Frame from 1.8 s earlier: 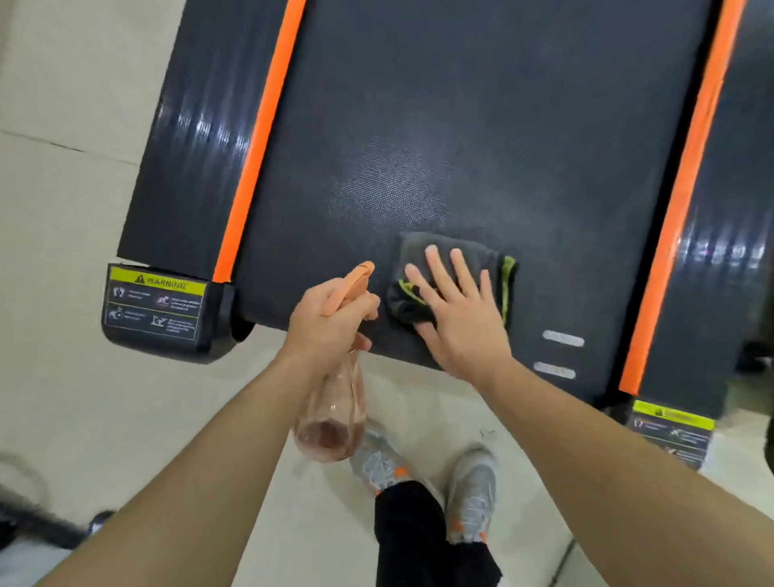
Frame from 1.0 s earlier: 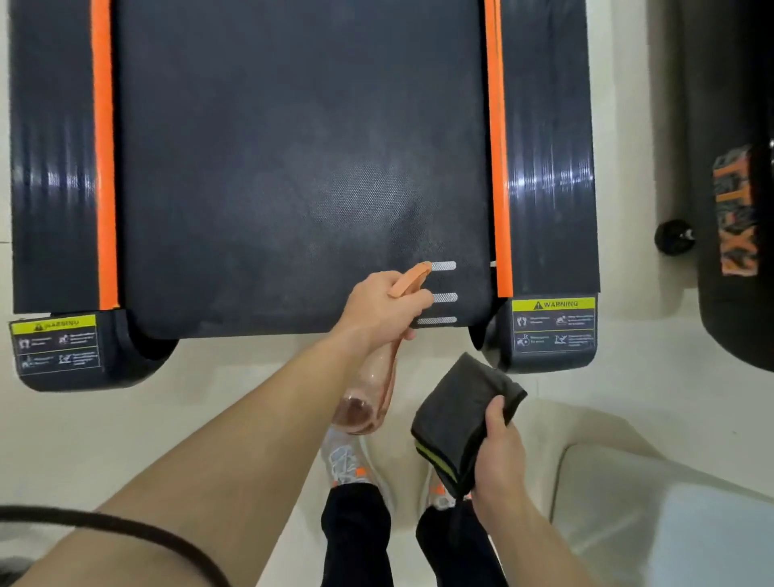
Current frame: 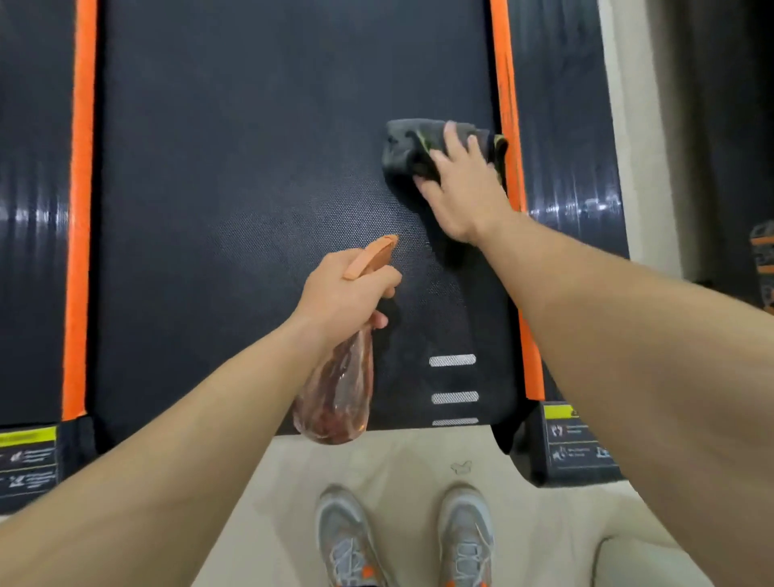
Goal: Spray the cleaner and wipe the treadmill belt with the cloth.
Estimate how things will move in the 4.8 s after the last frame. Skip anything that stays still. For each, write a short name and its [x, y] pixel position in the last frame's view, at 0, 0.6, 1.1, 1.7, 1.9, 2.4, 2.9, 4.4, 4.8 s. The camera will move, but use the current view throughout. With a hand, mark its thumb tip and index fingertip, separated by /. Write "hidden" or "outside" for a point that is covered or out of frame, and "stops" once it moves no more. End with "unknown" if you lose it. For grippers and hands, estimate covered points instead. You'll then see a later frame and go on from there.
pink spray bottle with orange trigger: [343, 351] [327, 370] [308, 497] [209, 577] outside outside outside outside [423, 584]
gray cloth with green trim: [438, 154] [444, 199] [422, 448] [378, 454] [345, 431] [208, 374] [214, 383] outside outside
left hand: [395, 277]/[391, 280] [369, 298]/[365, 305] [352, 420]/[349, 418] [240, 465]/[244, 480] [204, 480]/[210, 497] [122, 478]/[121, 462] [137, 505]/[123, 491] [401, 521]/[394, 537] [472, 518]/[460, 526]
right hand: [422, 175]/[433, 148] [419, 235]/[433, 189] [419, 494]/[419, 454] [380, 473]/[370, 455] [341, 439]/[334, 419] [219, 430]/[175, 392] [216, 434]/[169, 402] [465, 582]/[461, 560] [497, 581]/[491, 556]

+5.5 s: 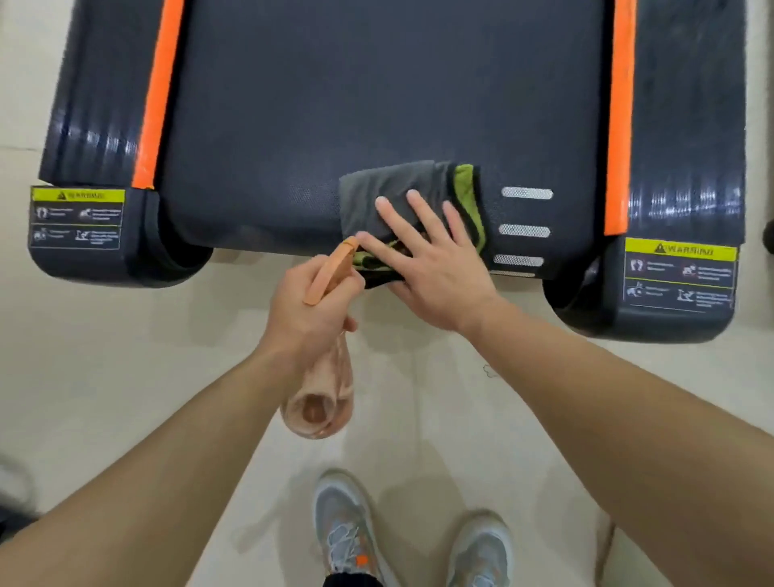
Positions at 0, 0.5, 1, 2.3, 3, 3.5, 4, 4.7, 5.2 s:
pink spray bottle with orange trigger: [322, 357] [325, 377] [291, 376] [200, 391] [206, 386] [236, 386] [321, 365] [348, 346] [303, 327]
gray cloth with green trim: [411, 218] [500, 223] [452, 230] [232, 235] [247, 240] [399, 249] [458, 250] [483, 229] [467, 161]
left hand: [358, 275]/[363, 280] [361, 323]/[358, 326] [315, 315]/[311, 328] [189, 326]/[196, 331] [191, 322]/[198, 329] [247, 320]/[249, 327] [347, 306]/[349, 310] [364, 283]/[373, 284] [328, 263]/[332, 256]
right hand: [391, 276]/[371, 233] [449, 264]/[457, 211] [409, 259]/[421, 214] [259, 275]/[228, 264] [265, 284]/[239, 264] [420, 290]/[393, 265] [458, 291]/[432, 264] [428, 247]/[440, 200] [430, 184]/[440, 145]

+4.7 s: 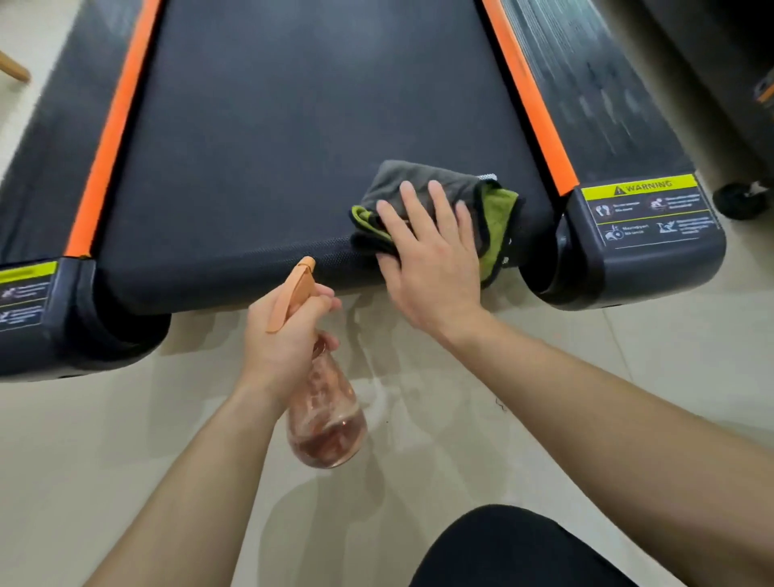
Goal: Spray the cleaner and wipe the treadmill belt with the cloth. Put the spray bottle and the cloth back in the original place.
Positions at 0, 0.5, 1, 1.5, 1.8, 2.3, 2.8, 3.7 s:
pink spray bottle with orange trigger: [318, 378] [257, 359] [231, 361] hidden hidden outside outside outside
gray cloth with green trim: [438, 220] [405, 163] [384, 309] outside hidden hidden hidden outside
left hand: [325, 300]/[333, 295] [276, 276]/[280, 270] [265, 294]/[259, 276] unknown
right hand: [387, 250]/[389, 204] [374, 189]/[376, 161] [403, 314]/[389, 301] outside unknown

